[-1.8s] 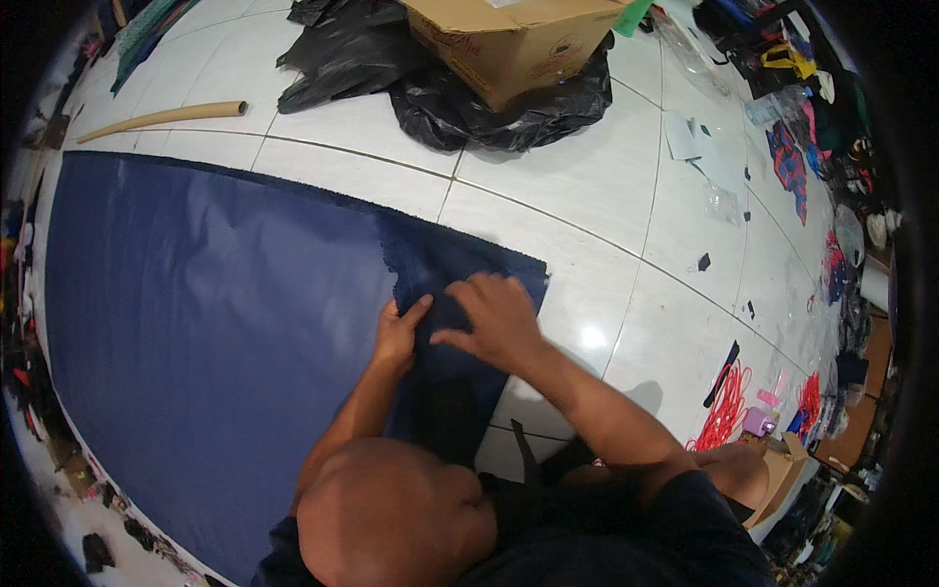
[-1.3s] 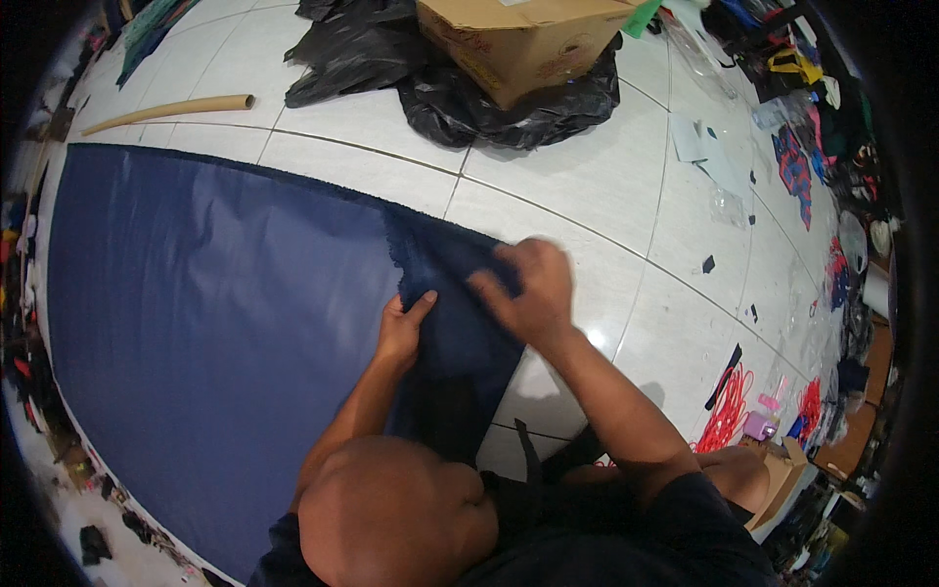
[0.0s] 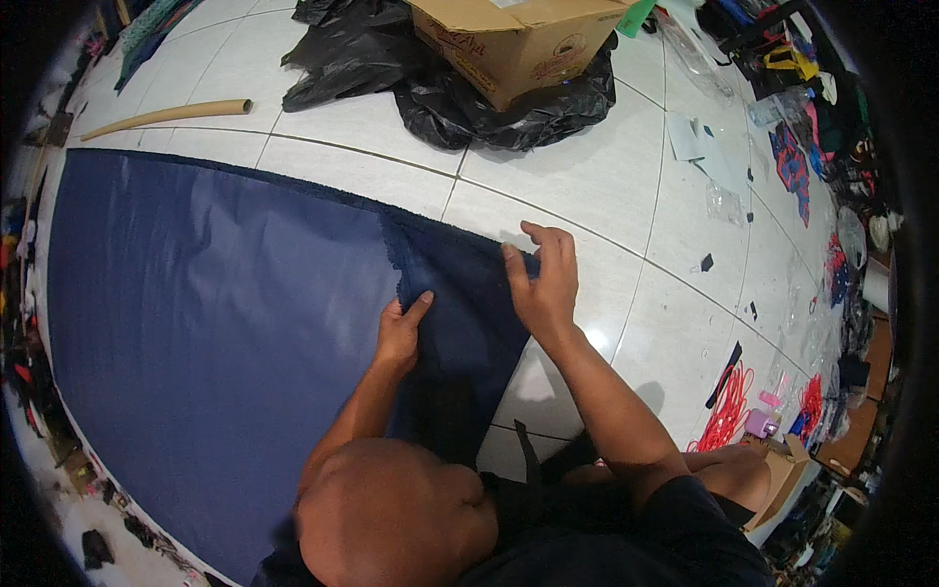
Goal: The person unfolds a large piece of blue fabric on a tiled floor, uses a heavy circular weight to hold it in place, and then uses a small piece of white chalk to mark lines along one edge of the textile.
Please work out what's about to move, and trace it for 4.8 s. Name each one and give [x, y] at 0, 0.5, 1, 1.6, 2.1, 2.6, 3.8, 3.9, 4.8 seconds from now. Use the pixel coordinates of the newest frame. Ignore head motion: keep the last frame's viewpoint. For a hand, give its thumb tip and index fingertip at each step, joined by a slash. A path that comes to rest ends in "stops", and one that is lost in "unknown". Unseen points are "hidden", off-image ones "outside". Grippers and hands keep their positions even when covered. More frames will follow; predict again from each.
large navy blue fabric: [222, 329] [219, 329] [220, 329] [220, 330] [205, 309] [170, 334] stops
left hand: [428, 294]/[433, 292] [429, 294]/[434, 293] [428, 294]/[433, 292] [423, 295]/[431, 288] [440, 294]/[421, 256] [439, 309]/[413, 267] outside outside [98, 540]/[116, 535]
right hand: [500, 254]/[512, 239] [465, 301]/[472, 295] [448, 331]/[461, 309] [445, 362]/[429, 312] [521, 285]/[542, 227] [670, 295]/[667, 249] [807, 367]/[799, 359] [825, 304]/[816, 297] outside

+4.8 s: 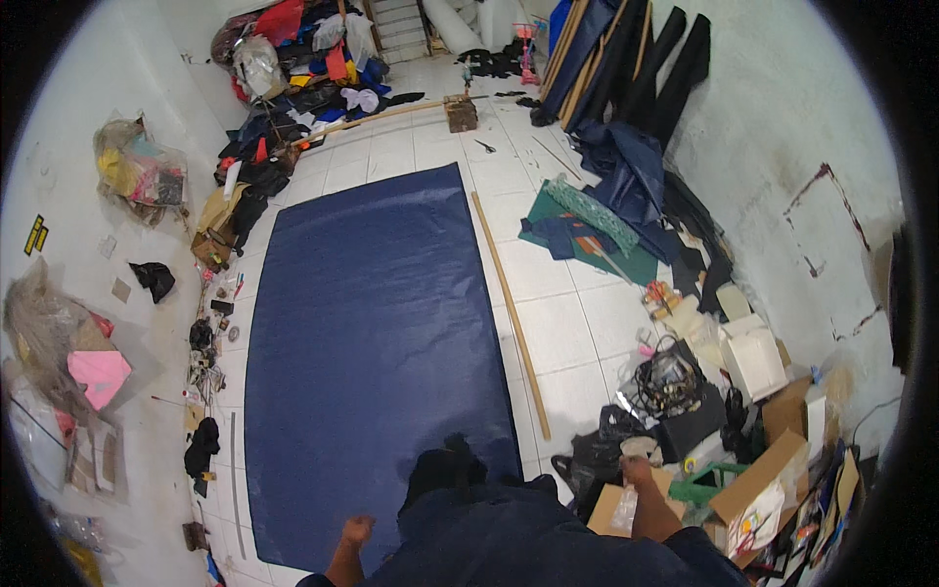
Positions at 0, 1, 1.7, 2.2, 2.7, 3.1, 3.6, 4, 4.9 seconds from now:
left hand: [375, 519]/[373, 515] [353, 308]/[354, 316] [330, 208]/[330, 217] [364, 188]/[365, 196] [343, 183]/[344, 193] [296, 185]/[297, 193] [294, 197]/[296, 205] [263, 209]/[265, 217] [228, 218]/[229, 222]
right hand: [620, 461]/[626, 466] [553, 275]/[562, 283] [481, 182]/[490, 188] [473, 132]/[477, 137] [432, 124]/[439, 128] [400, 140]/[408, 144] [405, 149]/[409, 150] [356, 149]/[361, 152] [336, 180]/[343, 182]

